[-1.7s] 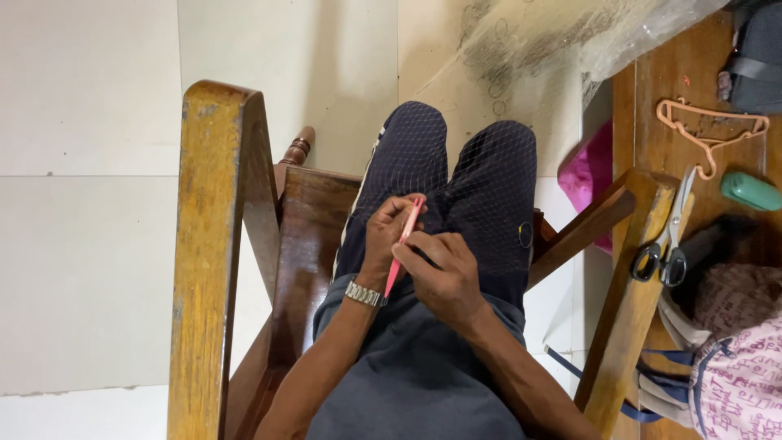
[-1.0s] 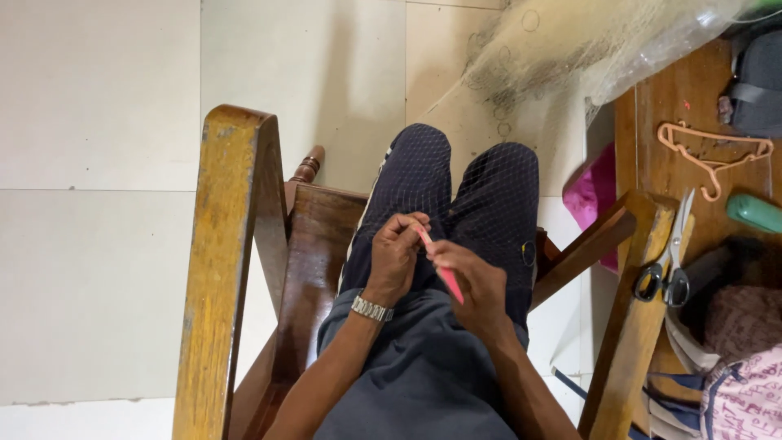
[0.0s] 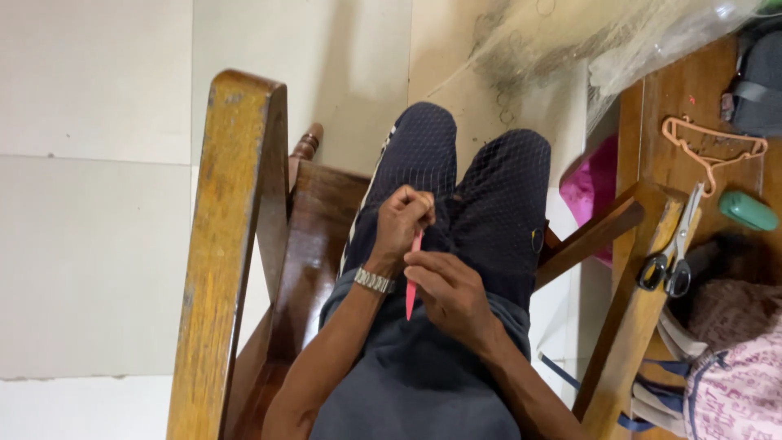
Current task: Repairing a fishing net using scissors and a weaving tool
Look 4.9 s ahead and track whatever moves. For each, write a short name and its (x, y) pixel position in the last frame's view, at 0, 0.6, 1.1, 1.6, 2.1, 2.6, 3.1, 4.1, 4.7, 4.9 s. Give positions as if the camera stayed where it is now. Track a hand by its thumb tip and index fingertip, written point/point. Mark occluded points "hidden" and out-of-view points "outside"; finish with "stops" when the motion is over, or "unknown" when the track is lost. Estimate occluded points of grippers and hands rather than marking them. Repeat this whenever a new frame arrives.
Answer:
pink netting needle: (413, 274) (403, 278) (400, 284) (400, 283) (395, 291) (394, 298) (428, 236) (467, 217) (435, 192) (431, 186)
translucent fishing net: (533, 68) (514, 67) (521, 60) (519, 64) (514, 65) (515, 64) (519, 59) (538, 59) (533, 69) (528, 75)
left hand: (430, 202)/(423, 207) (431, 200)/(409, 194) (428, 206)/(409, 196) (435, 195)/(409, 195) (434, 193)/(415, 188) (433, 193)/(409, 192) (427, 201)/(408, 193) (434, 201)/(412, 197) stops
right hand: (409, 276)/(405, 273) (396, 282)/(392, 277) (401, 289)/(394, 285) (401, 288)/(394, 285) (395, 298)/(385, 297) (395, 304)/(391, 301) (424, 239)/(414, 237) (468, 220)/(466, 213) (431, 191)/(434, 187) (429, 184)/(433, 183)

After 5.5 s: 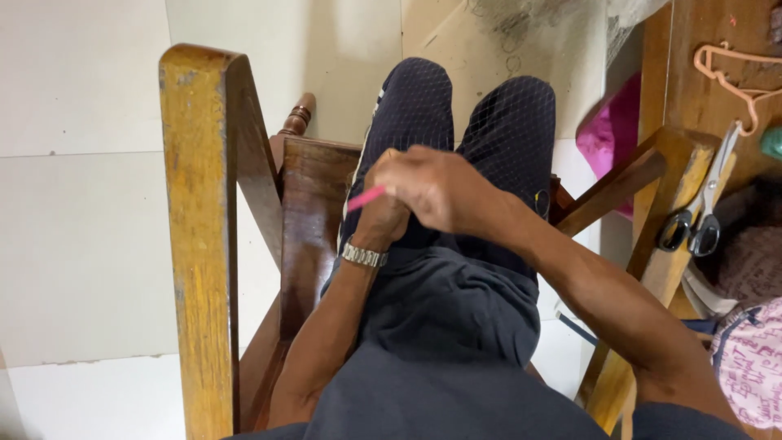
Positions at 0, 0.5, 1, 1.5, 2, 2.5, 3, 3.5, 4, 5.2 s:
pink netting needle: (389, 188) (390, 197) (399, 234) (450, 165) (441, 140) (512, 94) (481, 130) (506, 134) (523, 126) (481, 214)
translucent fishing net: (525, 31) (526, 38) (531, 30) (523, 33) (516, 32) (518, 20) (524, 13) (549, 22) (566, 13) (560, 2)
left hand: (424, 177)/(402, 173) (420, 178)/(400, 173) (425, 171)/(397, 175) (427, 169)/(403, 170) (424, 170)/(402, 172) (423, 173)/(424, 156) (423, 166)/(427, 154) (443, 196)/(441, 180) (455, 217)/(459, 215) (352, 164)/(356, 170)
right hand: (390, 190)/(373, 188) (383, 193)/(379, 196) (380, 256)/(378, 251) (436, 161)/(437, 171) (425, 139)/(416, 148) (505, 105)/(506, 84) (478, 133)/(480, 114) (501, 138)/(505, 116) (519, 125)/(529, 104) (487, 221)/(469, 210)

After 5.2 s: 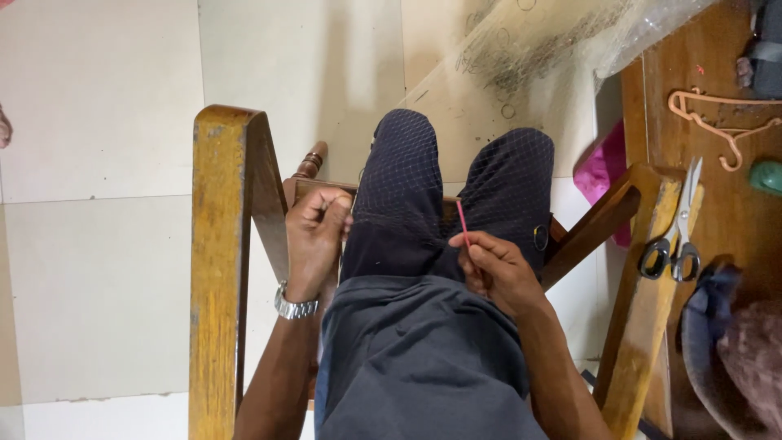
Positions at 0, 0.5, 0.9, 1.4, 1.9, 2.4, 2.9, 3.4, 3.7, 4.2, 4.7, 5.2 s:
pink netting needle: (467, 242) (466, 247) (454, 249) (435, 259) (423, 248) (438, 247) (436, 255) (439, 257) (434, 261) (441, 248) (440, 250) (450, 244)
left hand: (346, 196)/(349, 201) (399, 235)/(401, 228) (382, 250)/(377, 222) (413, 249)/(417, 249) (413, 228)/(391, 247) (412, 249)/(392, 268) (407, 235)/(391, 258) (412, 241)/(397, 261) (416, 236)/(396, 259) (424, 224)/(402, 246) stops
right hand: (472, 248)/(456, 238) (472, 255)/(458, 244) (460, 258)/(448, 249) (443, 269)/(433, 251) (429, 266)/(416, 248) (442, 255)/(434, 248) (438, 265)/(437, 265) (441, 259)/(435, 271) (433, 275)/(431, 258) (439, 253)/(434, 250) (433, 250)/(437, 261) (442, 242)/(457, 263)

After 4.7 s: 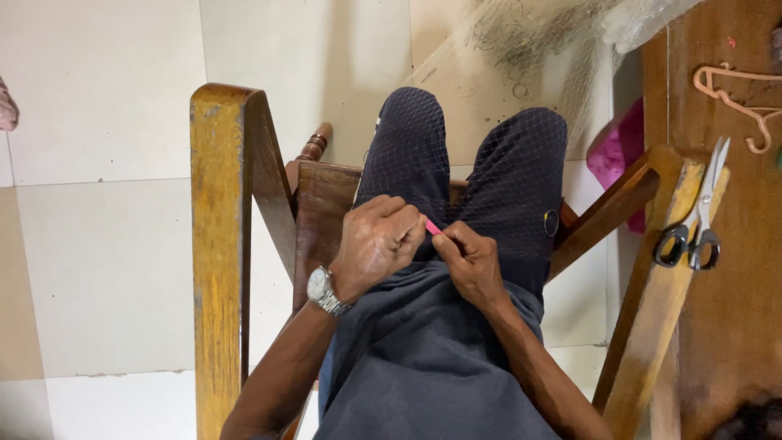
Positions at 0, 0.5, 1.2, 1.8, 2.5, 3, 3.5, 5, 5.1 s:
pink netting needle: (442, 237) (453, 231) (608, 153) (467, 178) (475, 180) (478, 166) (505, 189) (458, 188) (456, 191)
translucent fishing net: (520, 49) (536, 43) (529, 34) (514, 31) (509, 41) (521, 48) (530, 41) (507, 41) (505, 42)
left hand: (421, 214)/(404, 239) (422, 213)/(404, 235) (401, 239)/(407, 242) (384, 221)/(386, 216) (369, 211)/(369, 207) (417, 207)/(417, 206) (417, 206)/(418, 206) (421, 199)/(424, 197) (418, 198)/(422, 198)
right hand: (436, 237)/(439, 249) (444, 229)/(460, 251) (611, 162)/(598, 128) (467, 186)/(458, 172) (478, 186)/(470, 173) (482, 170)/(476, 166) (509, 195)/(499, 193) (464, 194)/(461, 189) (462, 194)/(458, 192)

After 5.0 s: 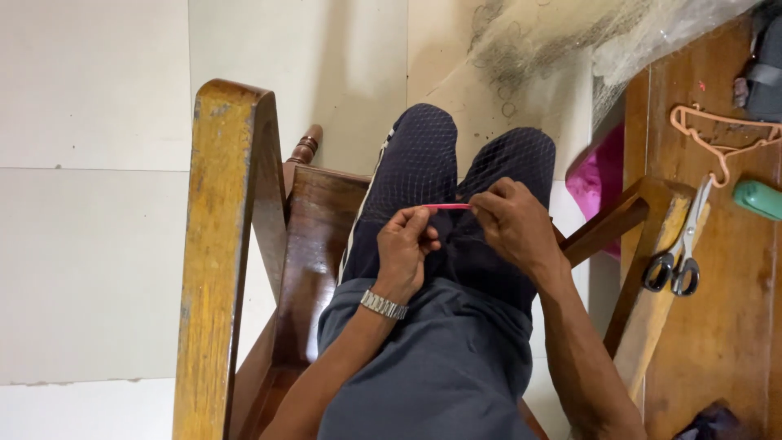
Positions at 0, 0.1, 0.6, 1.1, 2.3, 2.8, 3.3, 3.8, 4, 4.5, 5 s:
pink netting needle: (468, 205) (466, 208) (461, 209) (418, 202) (310, 297) (270, 313) (249, 321) (227, 360) (221, 366) (213, 374) (304, 254)
right hand: (474, 211)/(471, 207) (472, 212)/(468, 209) (465, 208)/(464, 206) (413, 207)/(416, 199) (322, 298)/(309, 285) (285, 306)/(271, 299) (262, 311)/(257, 302) (239, 345)/(237, 336) (235, 347)/(229, 338) (225, 351)/(222, 343) (319, 256)/(314, 248)

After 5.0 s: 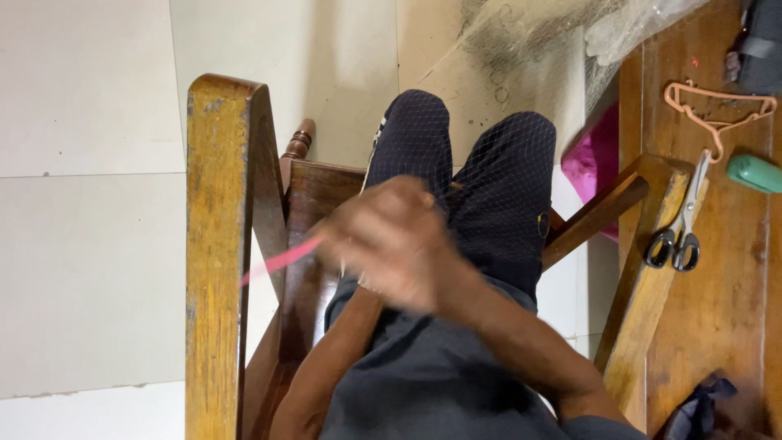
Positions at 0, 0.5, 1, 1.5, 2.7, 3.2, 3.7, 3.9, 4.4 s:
pink netting needle: (312, 244) (472, 219) (467, 206) (453, 199) (335, 332) (278, 420) (237, 424) (219, 421) (209, 409)
translucent fishing net: (518, 54) (522, 47) (522, 46) (523, 46) (529, 42) (524, 43) (511, 42) stops
left hand: (430, 200)/(421, 205) (432, 206)/(424, 207) (431, 204)/(422, 204) (439, 209)/(430, 208) (433, 209)/(420, 214) (431, 211)/(418, 214) (424, 214)/(415, 218) stops
right hand: (327, 246)/(322, 238) (476, 225)/(473, 216) (469, 208)/(467, 203) (459, 195)/(460, 189) (363, 329)/(343, 323) (306, 400)/(293, 397) (268, 424)/(247, 406) (250, 415)/(233, 399) (242, 405)/(217, 391)

